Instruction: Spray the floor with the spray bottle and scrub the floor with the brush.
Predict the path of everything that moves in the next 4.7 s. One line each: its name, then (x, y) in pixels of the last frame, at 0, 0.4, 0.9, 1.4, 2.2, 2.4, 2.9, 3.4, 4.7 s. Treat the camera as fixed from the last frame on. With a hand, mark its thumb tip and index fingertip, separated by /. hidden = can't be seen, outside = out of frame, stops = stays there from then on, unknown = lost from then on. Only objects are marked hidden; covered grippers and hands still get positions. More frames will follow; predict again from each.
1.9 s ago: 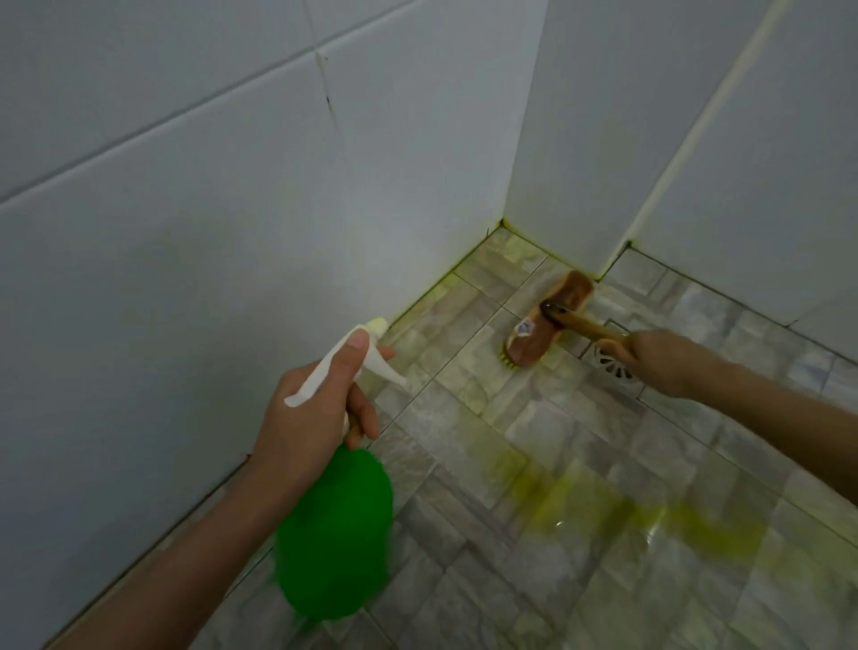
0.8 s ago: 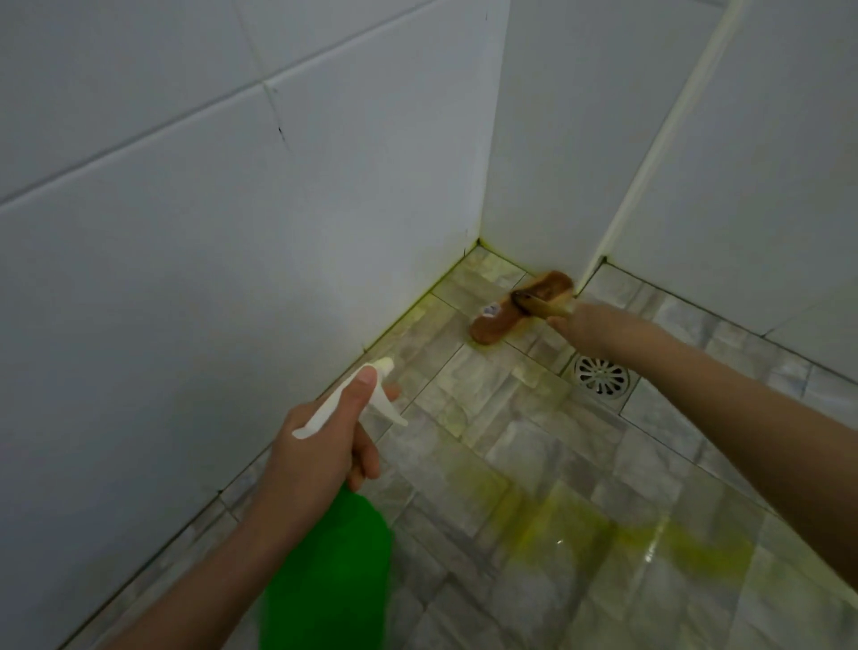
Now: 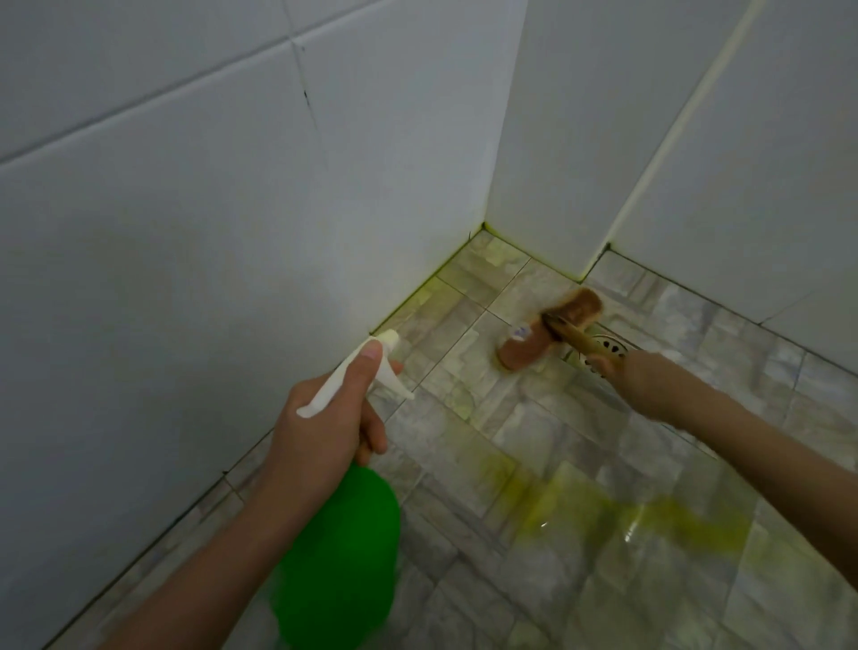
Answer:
green spray bottle: (339, 527) (360, 553) (398, 572) (467, 612) outside outside outside outside outside
wooden-handled scrub brush: (566, 332) (593, 343) (659, 396) (739, 446) outside outside outside outside outside
left hand: (369, 342)/(409, 371) (407, 355)/(444, 383) (439, 367)/(485, 396) (563, 423)/(570, 448) outside outside outside outside outside
right hand: (595, 356)/(623, 392) (615, 374)/(637, 412) (675, 441)/(697, 489) (760, 496)/(781, 555) outside outside outside outside outside

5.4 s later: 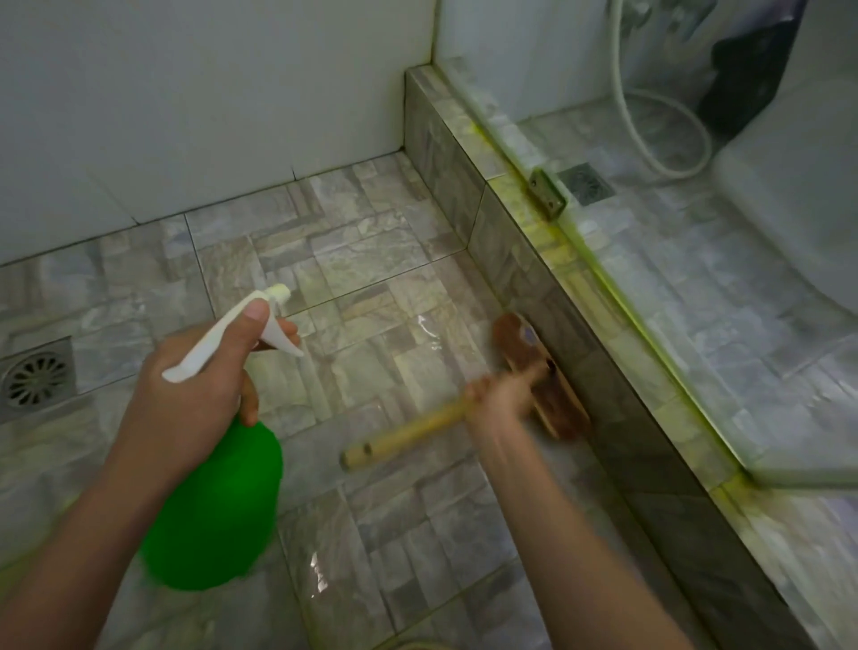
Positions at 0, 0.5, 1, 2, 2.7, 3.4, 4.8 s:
green spray bottle: (220, 478) (286, 385) (329, 368) (193, 321) (153, 275) (152, 319) (194, 508)
wooden-handled scrub brush: (528, 377) (533, 394) (535, 391) (497, 335) (423, 210) (443, 241) (448, 316)
left hand: (248, 293)/(298, 335) (392, 258)/(385, 313) (443, 269)/(412, 315) (259, 180)/(284, 212) (182, 143)/(213, 171) (181, 185)/(219, 216) (228, 333)/(273, 360)
right hand: (534, 347)/(499, 369) (545, 372)/(504, 396) (547, 369)/(506, 391) (509, 311)/(466, 323) (419, 199)/(413, 211) (449, 218)/(429, 233) (446, 336)/(447, 375)

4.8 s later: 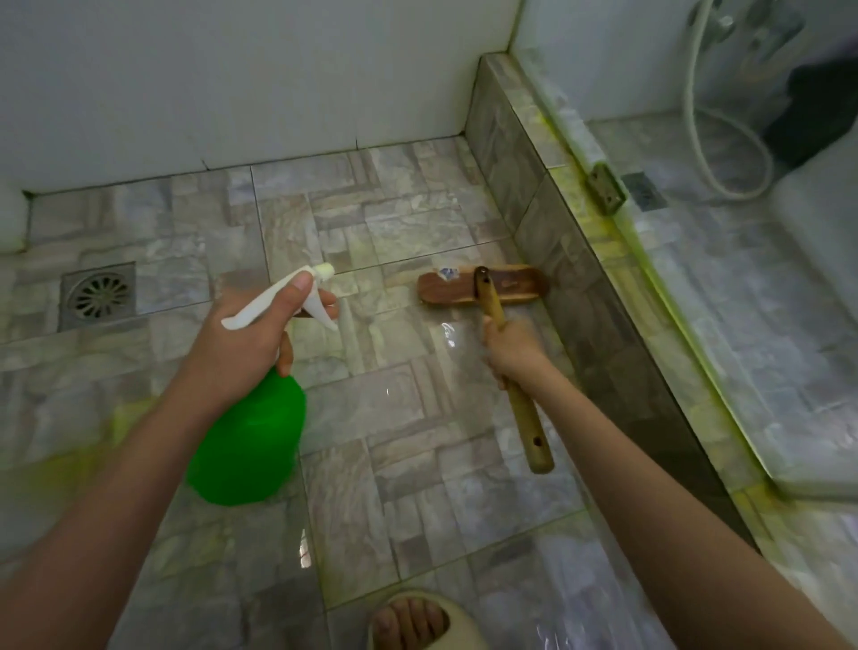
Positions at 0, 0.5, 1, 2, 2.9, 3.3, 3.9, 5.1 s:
green spray bottle: (251, 417) (234, 451) (125, 533) outside outside outside outside outside
wooden-handled scrub brush: (489, 296) (463, 360) (339, 352) (134, 398) (96, 364) (226, 434) (230, 323) (136, 363)
left hand: (300, 265)/(337, 297) (267, 288)/(304, 319) (133, 341)/(192, 361) outside outside outside outside outside
right hand: (484, 315)/(479, 353) (478, 389)/(496, 416) (357, 376)/(385, 394) (166, 412)/(213, 421) (121, 372)/(172, 389) (253, 449)/(296, 465) (250, 333)/(300, 341) (165, 377)/(211, 398)

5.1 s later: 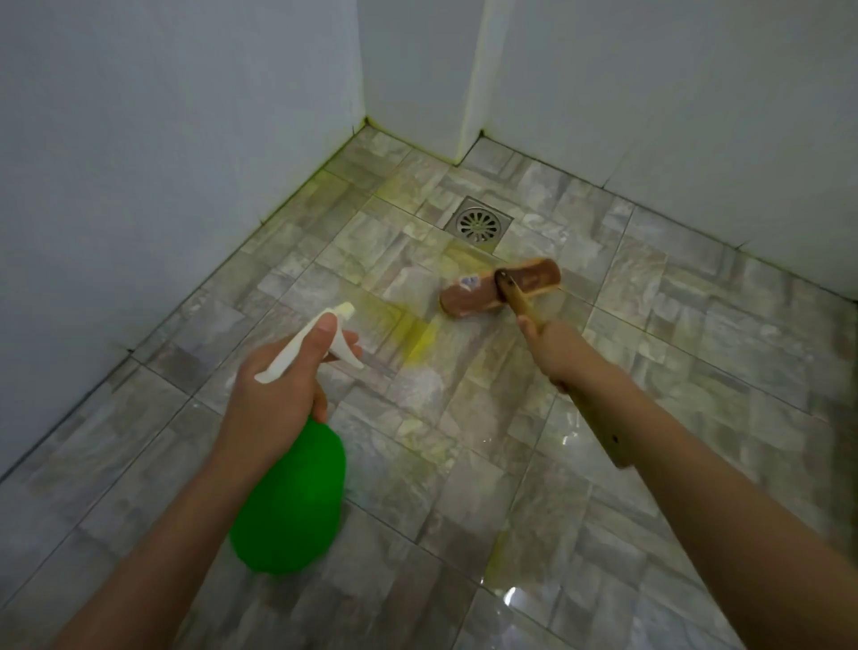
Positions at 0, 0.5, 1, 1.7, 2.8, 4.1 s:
green spray bottle: (291, 473) (246, 508) (66, 572) (92, 567) (62, 561) outside
wooden-handled scrub brush: (512, 293) (445, 415) (401, 335) (418, 367) (377, 283) (289, 209)
left hand: (325, 308)/(363, 330) (292, 329)/(334, 359) (143, 351)/(224, 367) (147, 368)/(198, 384) (57, 370)/(142, 386) outside/(25, 407)
right hand: (519, 316)/(533, 355) (448, 451)/(465, 483) (405, 359)/(408, 377) (420, 398)/(431, 446) (387, 296)/(410, 336) (303, 229)/(344, 256)

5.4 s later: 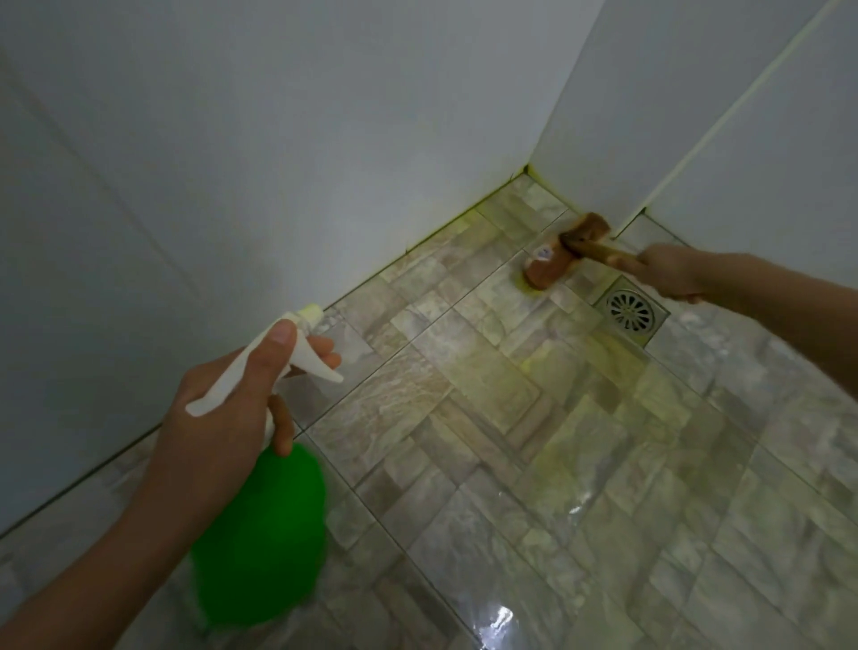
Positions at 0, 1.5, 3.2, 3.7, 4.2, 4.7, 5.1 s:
green spray bottle: (263, 507) outside hidden hidden outside hidden hidden
wooden-handled scrub brush: (585, 249) (350, 485) outside outside outside outside outside
left hand: (283, 313)/(332, 328) outside outside unknown
right hand: (609, 259)/(652, 290) (378, 509)/(425, 551) outside outside outside outside outside

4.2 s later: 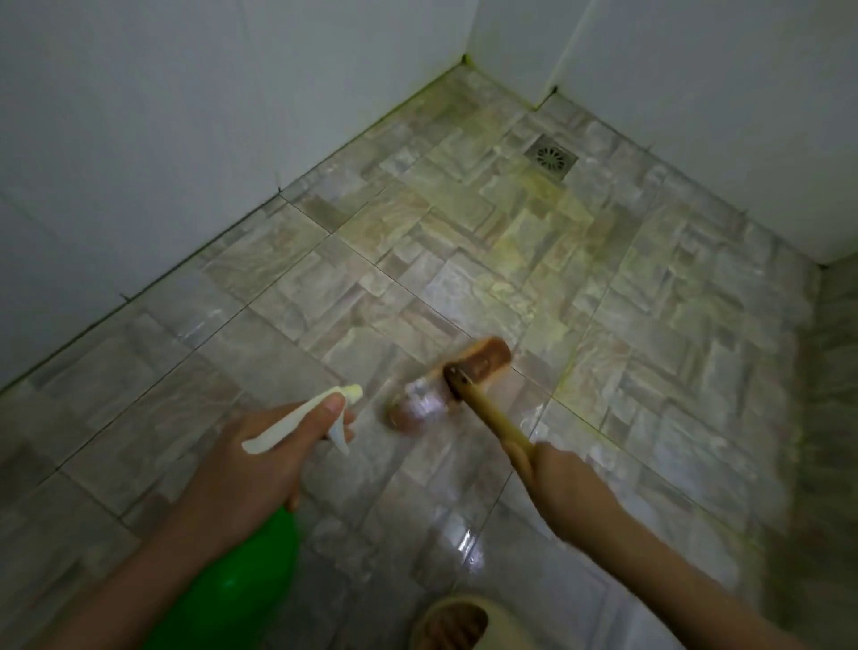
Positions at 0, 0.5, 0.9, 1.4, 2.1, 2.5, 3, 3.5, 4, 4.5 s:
green spray bottle: (241, 566) (349, 474) (423, 470) (496, 496) (622, 536) (645, 523) (623, 472) (599, 413) (540, 320) (445, 282)
wooden-handled scrub brush: (468, 390) (540, 383) (636, 440) (687, 452) (761, 618) (782, 591) (774, 518) (682, 400) (603, 329) (561, 276)
left hand: (338, 404)/(358, 439) (484, 322)/(463, 372) (587, 370)/(529, 416) (635, 410)/(595, 446) (778, 489)/(700, 494) (793, 469)/(716, 484) (732, 399)/(702, 422) (676, 331)/(647, 365) (636, 246)/(602, 285) (533, 196)/(521, 240)
right hand: (500, 441)/(528, 476) (560, 435)/(580, 478) (663, 490)/(670, 544) (683, 493)/(679, 509) outside (773, 636)/outside (764, 555)/(753, 605) (687, 435)/(687, 473) (612, 360)/(610, 392) (563, 303)/(564, 334)

